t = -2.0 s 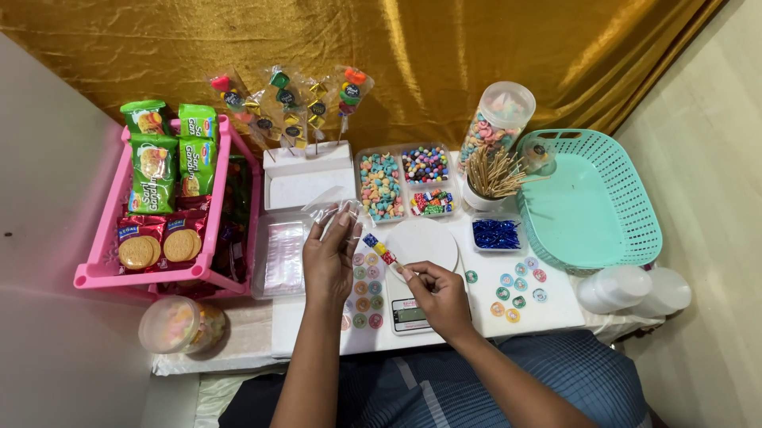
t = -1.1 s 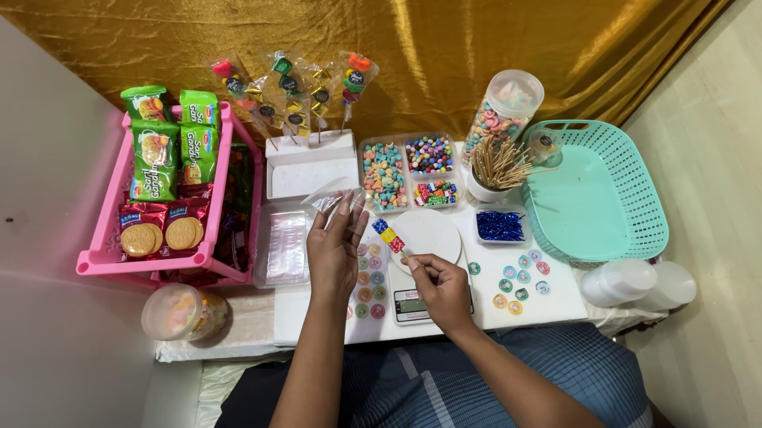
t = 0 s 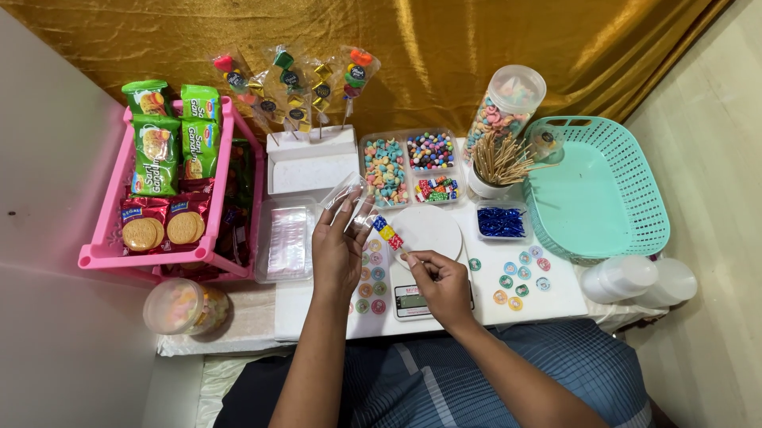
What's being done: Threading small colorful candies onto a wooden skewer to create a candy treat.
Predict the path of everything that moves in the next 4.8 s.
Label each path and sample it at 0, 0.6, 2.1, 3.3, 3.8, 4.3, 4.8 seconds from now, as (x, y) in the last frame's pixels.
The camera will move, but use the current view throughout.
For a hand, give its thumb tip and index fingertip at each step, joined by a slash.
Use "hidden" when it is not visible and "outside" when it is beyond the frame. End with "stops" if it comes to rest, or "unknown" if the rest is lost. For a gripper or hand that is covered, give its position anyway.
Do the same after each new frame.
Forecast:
wooden skewer with blue, yellow and red candies: (394, 240) (403, 234) (405, 231) (380, 215) (373, 219) (373, 220) (366, 218)
small clear plastic bag: (349, 200) (368, 199) (385, 209) (371, 202) (364, 208) (364, 207) (356, 208)
left hand: (348, 202)/(349, 192) (381, 211)/(378, 194) (412, 231)/(408, 228) (394, 238)/(401, 232) (394, 231)/(399, 244) (398, 237)/(403, 251) (394, 232)/(400, 243)
right hand: (410, 259)/(402, 258) (417, 255)/(406, 254) (420, 255)/(408, 254) (412, 262)/(409, 283) (407, 265)/(408, 285) (406, 267)/(409, 288) (407, 264)/(403, 265)

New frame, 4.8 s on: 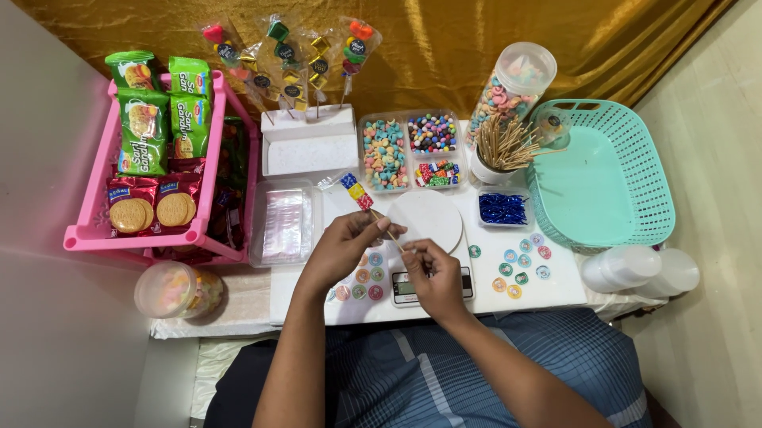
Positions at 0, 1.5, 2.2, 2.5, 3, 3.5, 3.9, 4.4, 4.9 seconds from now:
wooden skewer with blue, yellow and red candies: (364, 202) (370, 226) (399, 237) (413, 215) (410, 219) (388, 206) (414, 222) (409, 218) (408, 218)
small clear plastic bag: (354, 191) (362, 215) (394, 228) (409, 205) (407, 208) (383, 197) (412, 211) (404, 209) (404, 209)
left hand: (393, 218)/(399, 229) (383, 247)/(376, 227) (400, 254)/(395, 237) (416, 227)/(401, 205) (424, 229)/(429, 237) (399, 215)/(416, 218) (423, 232)/(433, 229) (420, 224)/(428, 225) (417, 223)/(431, 224)
right hand: (405, 250)/(401, 252) (404, 262)/(394, 267) (404, 257)/(408, 235) (414, 234)/(418, 221) (413, 238)/(413, 227) (432, 228)/(420, 223) (421, 249)/(417, 241) (413, 236)/(410, 233) (416, 235)/(413, 232)

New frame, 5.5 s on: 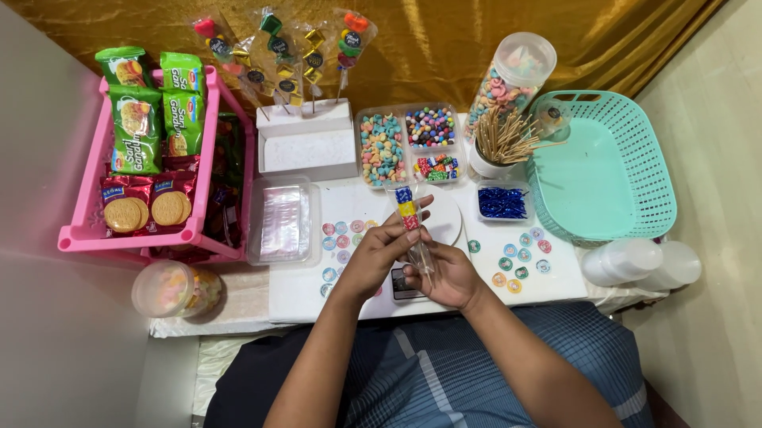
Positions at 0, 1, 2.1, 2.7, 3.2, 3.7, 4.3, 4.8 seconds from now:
wooden skewer with blue, yellow and red candies: (411, 221) (402, 218) (396, 213) (398, 211) (372, 200) stops
small clear plastic bag: (408, 212) (400, 208) (391, 204) (395, 201) (369, 190) stops
left hand: (420, 232)/(435, 240) (412, 227)/(427, 229) (405, 221)/(420, 223) (401, 217)/(419, 227) (373, 208)/(390, 222) stops
right hand: (426, 240)/(418, 241) (417, 243)/(413, 223) (413, 238)/(414, 225) (409, 240)/(417, 239) (475, 207)/(470, 198) (508, 204)/(501, 199) (513, 212)/(508, 204) (503, 205)/(500, 200)

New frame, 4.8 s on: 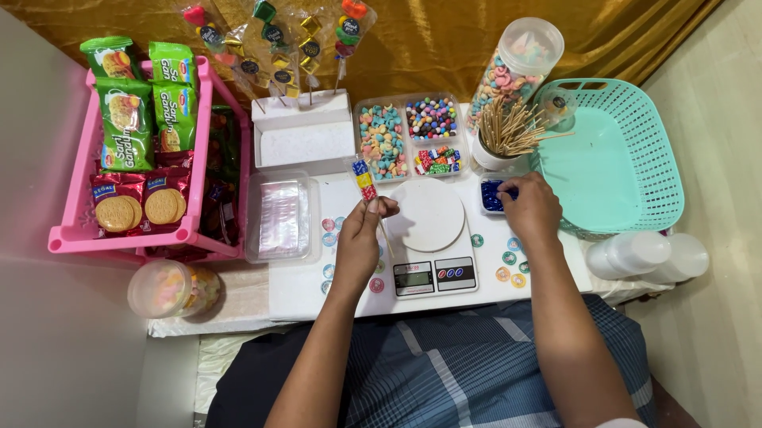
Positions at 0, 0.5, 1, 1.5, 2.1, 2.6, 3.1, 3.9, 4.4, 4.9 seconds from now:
wooden skewer with blue, yellow and red candies: (368, 193) (368, 192) (369, 192) (369, 192) (367, 191) (371, 191) (401, 198) (424, 206) (423, 212) (430, 219)
small clear plastic bag: (364, 182) (365, 181) (365, 181) (366, 181) (363, 180) (368, 180) (401, 188) (428, 195) (428, 200) (433, 207)
blue metallic twist tie: hidden (517, 183) (518, 184) (522, 184) (555, 184) (460, 198) (416, 212) (413, 219) (402, 219) (406, 223)
left hand: (372, 201)/(388, 215) (371, 200)/(388, 213) (371, 200)/(389, 214) (372, 201)/(390, 214) (370, 200)/(388, 213) (373, 201)/(390, 215) (400, 213)/(418, 221) (414, 221)/(419, 223) (406, 216)/(417, 227) (412, 221)/(421, 232)
right hand: (506, 196)/(503, 191) (519, 188)/(517, 183) (514, 196)/(513, 184) (521, 200)/(515, 175) (559, 185)/(551, 163) (464, 213)/(457, 201) (428, 213)/(419, 209) (426, 219)/(450, 192) (425, 223)/(446, 198) (435, 224)/(460, 213)

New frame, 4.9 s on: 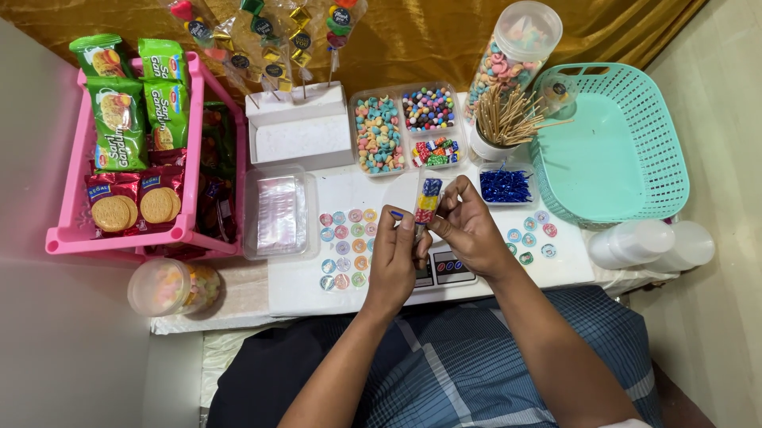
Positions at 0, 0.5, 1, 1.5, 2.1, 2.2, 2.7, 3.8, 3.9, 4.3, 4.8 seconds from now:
wooden skewer with blue, yellow and red candies: (424, 213) (420, 218) (418, 220) (423, 214) (416, 210) (412, 211) (402, 205) (413, 204) (413, 203) (403, 208) (400, 215)
small clear plastic bag: (427, 201) (424, 205) (422, 208) (428, 202) (418, 197) (414, 198) (406, 193) (413, 192) (412, 192) (400, 195) (393, 202)
left hand: (405, 216)/(415, 226) (403, 218)/(418, 228) (402, 222)/(414, 229) (405, 221)/(413, 228) (400, 224)/(403, 219) (399, 225)/(403, 216) (385, 221)/(392, 219) (400, 216)/(413, 215) (401, 217)/(414, 214) (401, 213)/(412, 208) (412, 220)/(417, 221)
right hand: (429, 217)/(455, 206) (425, 216)/(453, 207) (427, 215)/(426, 220) (413, 225)/(408, 221) (414, 221)/(426, 204) (412, 222)/(428, 202) (398, 223)/(398, 211) (417, 218)/(415, 224) (418, 219)/(414, 223) (407, 226)/(402, 230) (415, 226)/(411, 231)

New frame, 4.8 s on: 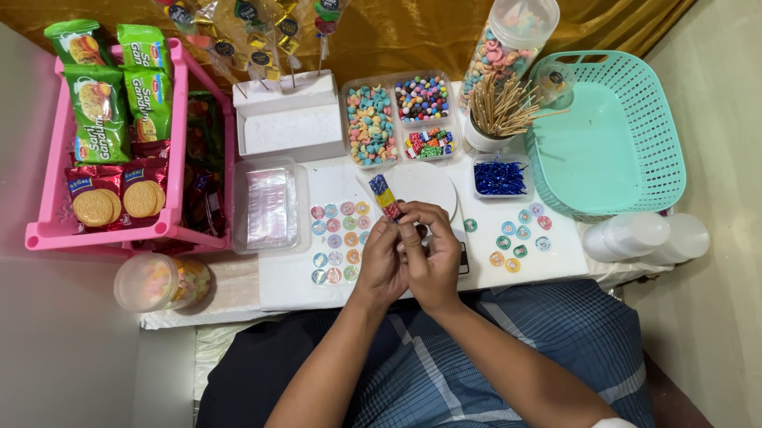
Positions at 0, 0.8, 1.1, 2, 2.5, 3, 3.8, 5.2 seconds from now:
wooden skewer with blue, yellow and red candies: (391, 209) (397, 206) (395, 208) (400, 211) (401, 202) (398, 203) (394, 196) (395, 194)
small clear plastic bag: (383, 196) (394, 193) (392, 195) (397, 198) (398, 191) (392, 191) (390, 184) (391, 183)
blue metallic twist tie: (398, 218) (402, 215) (401, 216) (403, 221) (408, 208) (407, 207) (404, 202) (404, 200)
left hand: (403, 215)/(409, 215) (385, 203)/(398, 203) (391, 208)/(403, 208) (398, 210)/(402, 205) (407, 211)/(412, 205) (402, 210)/(407, 202) (396, 205)/(401, 196) (395, 200)/(398, 186)
right hand: (405, 221)/(402, 226) (398, 217)/(406, 213) (404, 218)/(405, 216) (410, 216)/(409, 216) (412, 212)/(412, 207) (415, 206)/(412, 203) (409, 201)/(409, 188) (404, 206)/(407, 192)

